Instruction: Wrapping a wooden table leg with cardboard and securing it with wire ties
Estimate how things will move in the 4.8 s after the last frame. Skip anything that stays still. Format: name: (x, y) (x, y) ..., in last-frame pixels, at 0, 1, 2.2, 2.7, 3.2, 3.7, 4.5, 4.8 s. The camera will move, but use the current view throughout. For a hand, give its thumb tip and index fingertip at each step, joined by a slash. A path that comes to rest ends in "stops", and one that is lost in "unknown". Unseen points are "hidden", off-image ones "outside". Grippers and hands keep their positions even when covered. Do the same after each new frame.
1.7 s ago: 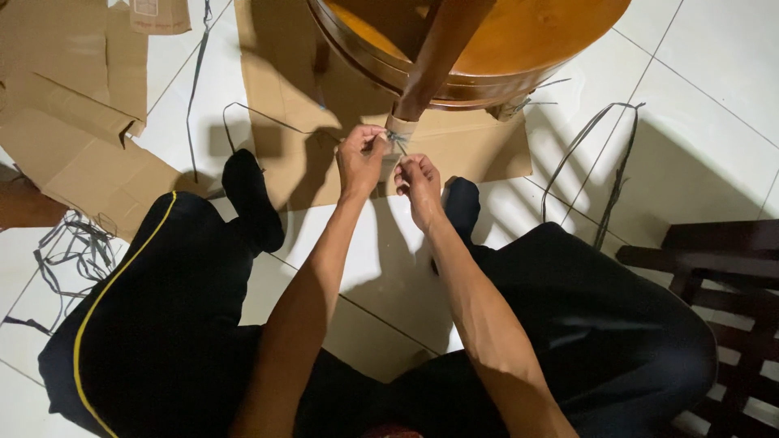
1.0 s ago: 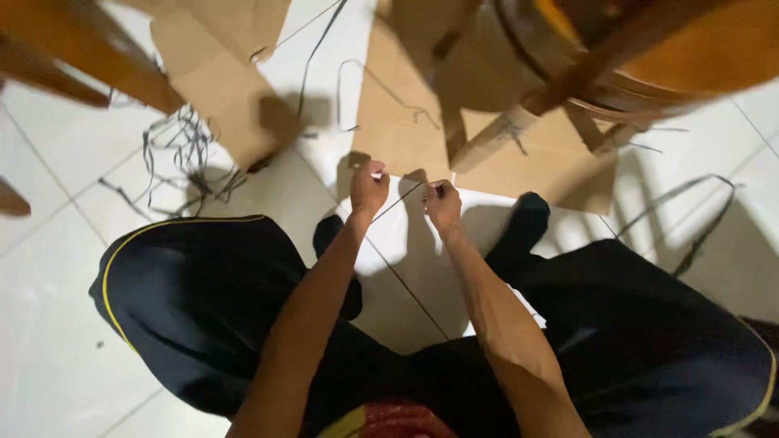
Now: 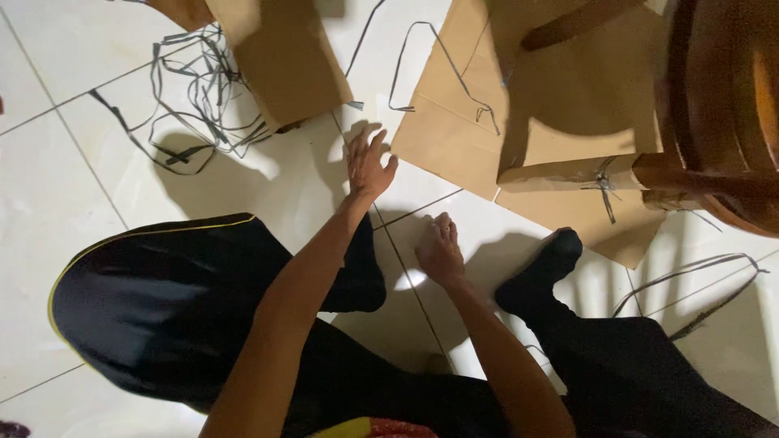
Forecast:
grey plastic tie strip: (438, 40) (478, 163) (542, 181) (552, 188) (542, 209) (539, 211) (548, 194) (543, 193)
left hand: (395, 154)/(385, 127) (441, 230)/(445, 219) (528, 154)/(522, 154) (531, 177)/(519, 177) (542, 195)/(534, 193) (530, 200)/(522, 194) (543, 166)/(536, 163) (538, 179)/(523, 167)
right hand: (419, 243)/(430, 222) (449, 231)/(467, 199) (577, 178)/(566, 167) (587, 217)/(576, 218) (529, 220)/(521, 223) (555, 224)/(547, 211) (633, 228)/(608, 228) (614, 211)/(597, 213)

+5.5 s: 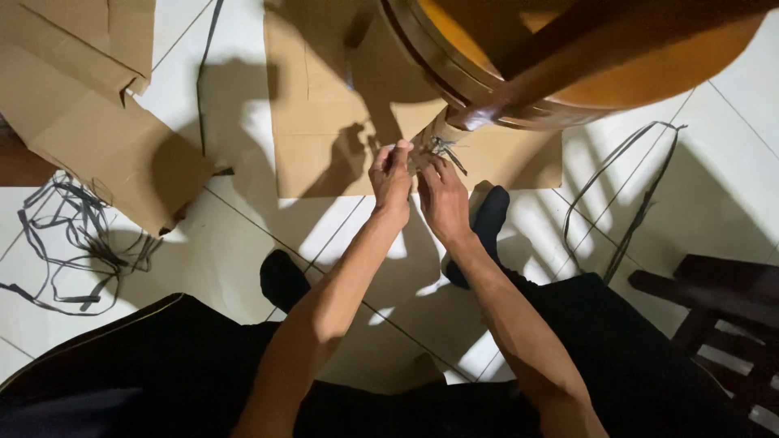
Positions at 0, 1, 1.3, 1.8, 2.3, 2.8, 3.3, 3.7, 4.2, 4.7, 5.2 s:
grey plastic tie strip: (416, 156) (425, 158) (404, 170) (397, 157) (415, 160) (412, 155) (426, 156) (425, 156) (429, 161) (422, 154) (427, 152)
left hand: (405, 141)/(409, 150) (383, 108)/(398, 146) (400, 161)/(409, 157) (399, 159)/(409, 148) (404, 161)/(414, 169) (392, 177)/(397, 171) (401, 156)/(424, 147) (411, 152)/(406, 149) (429, 158)/(417, 161) (375, 118)/(377, 123) (417, 145)/(413, 136)
right hand: (423, 174)/(417, 168) (450, 209)/(439, 217) (397, 191)/(395, 208) (379, 168)/(380, 181) (416, 171)/(415, 173) (424, 165)/(419, 162) (427, 170)/(421, 168) (430, 170)/(426, 167) (426, 174)/(427, 178) (442, 168)/(440, 178) (449, 167)/(447, 175)

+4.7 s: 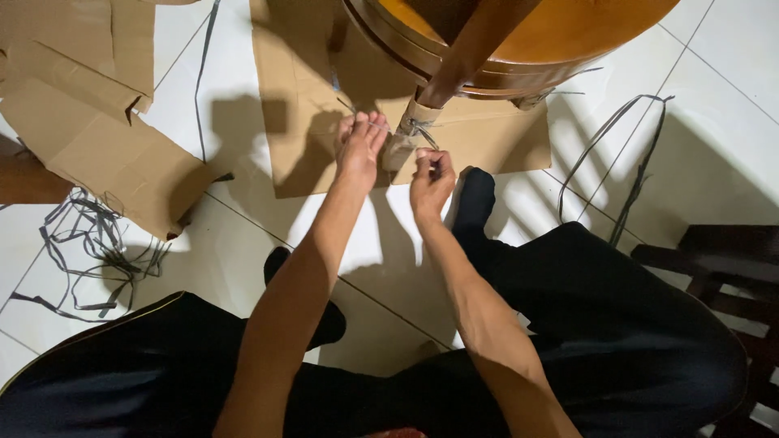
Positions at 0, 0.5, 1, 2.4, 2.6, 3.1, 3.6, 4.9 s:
left hand: (358, 112)/(361, 116) (401, 134)/(396, 126) (401, 136)/(399, 135) (393, 140)/(395, 133) (394, 140)/(393, 131) (404, 139)/(393, 130) (402, 139)/(387, 130) (401, 143)/(406, 135)
right hand: (423, 150)/(422, 159) (430, 149)/(428, 156) (417, 155)/(414, 159) (402, 150)/(396, 155) (405, 149)/(401, 153) (416, 144)/(411, 144) (410, 140)/(410, 144) (409, 142)/(408, 142)

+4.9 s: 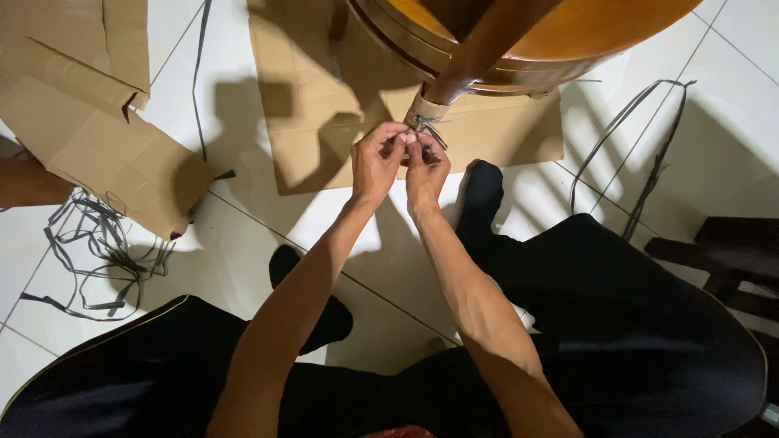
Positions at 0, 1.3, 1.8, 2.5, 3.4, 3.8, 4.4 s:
grey plastic tie strip: hidden hidden hidden (136, 249) (130, 240) (257, 226) (405, 180)
left hand: (401, 138)/(406, 130) (388, 120)/(385, 118) (270, 209)/(259, 200) (195, 237)/(170, 241) (159, 234)/(154, 251) (264, 225)/(263, 224) (352, 248)/(357, 241)
right hand: (409, 136)/(409, 136) (424, 148)/(428, 148) (406, 220)/(407, 222) (364, 243)/(364, 241) (360, 240)/(365, 241) (351, 216)/(347, 219) (421, 200)/(414, 201)

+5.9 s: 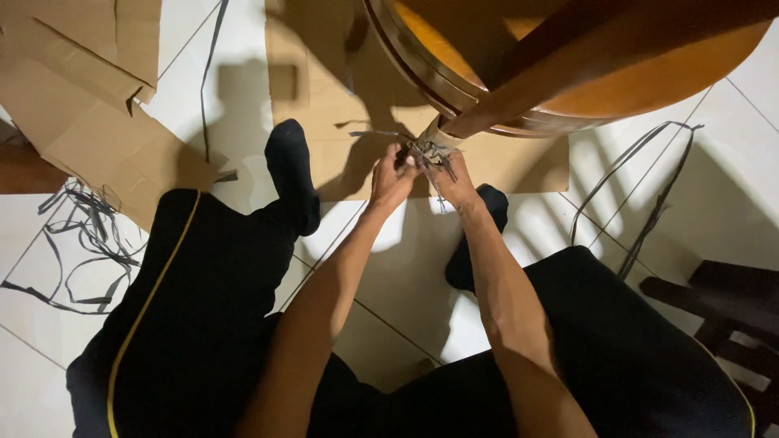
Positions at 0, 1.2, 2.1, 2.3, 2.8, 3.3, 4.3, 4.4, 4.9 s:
grey plastic tie strip: (403, 141) (413, 193) (416, 191) (420, 193) (429, 197) (429, 188) (425, 183) (426, 184) (433, 192)
left hand: (415, 163)/(402, 147) (409, 183)/(406, 180) (408, 189)/(414, 184) (408, 195)/(412, 186) (416, 192)/(417, 188) (419, 183)/(420, 184) (414, 185)/(420, 177) (418, 186)/(417, 182) (422, 193)/(418, 201)
right hand: (425, 165)/(420, 160) (422, 191)/(417, 198) (415, 184)/(418, 187) (428, 185)/(429, 189) (443, 198)/(441, 193) (442, 191)/(441, 193) (438, 192)/(437, 191) (440, 191)/(439, 189) (450, 192)/(450, 191)

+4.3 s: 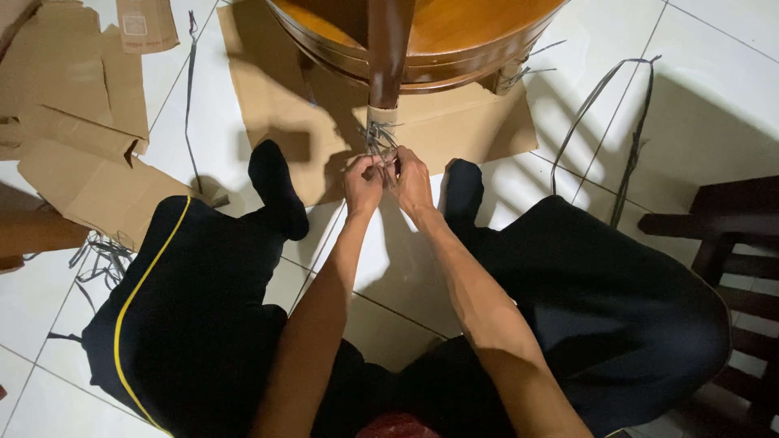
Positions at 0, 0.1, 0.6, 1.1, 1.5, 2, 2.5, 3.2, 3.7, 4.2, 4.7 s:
grey plastic tie strip: (381, 161) (383, 161) (388, 166) (384, 156) (385, 157) (386, 159) (381, 166) (391, 151) (385, 148) (383, 147) (388, 141)
left hand: (380, 168)/(383, 160) (384, 169)/(382, 165) (384, 172)/(383, 180) (373, 171)/(370, 182) (380, 163)/(375, 158) (381, 154)/(377, 163) (376, 154)/(370, 152) (390, 152)/(381, 149) (388, 150)/(382, 148) (375, 148)/(374, 145) (384, 149)/(380, 147)
right hand: (389, 164)/(389, 164) (391, 163)/(391, 161) (403, 163)/(402, 162) (406, 139)/(407, 140) (406, 133)/(408, 136) (406, 137)/(408, 139) (397, 157)/(393, 162) (399, 151)/(397, 154) (395, 145)/(393, 143) (392, 149)/(389, 146) (400, 138)/(394, 148)

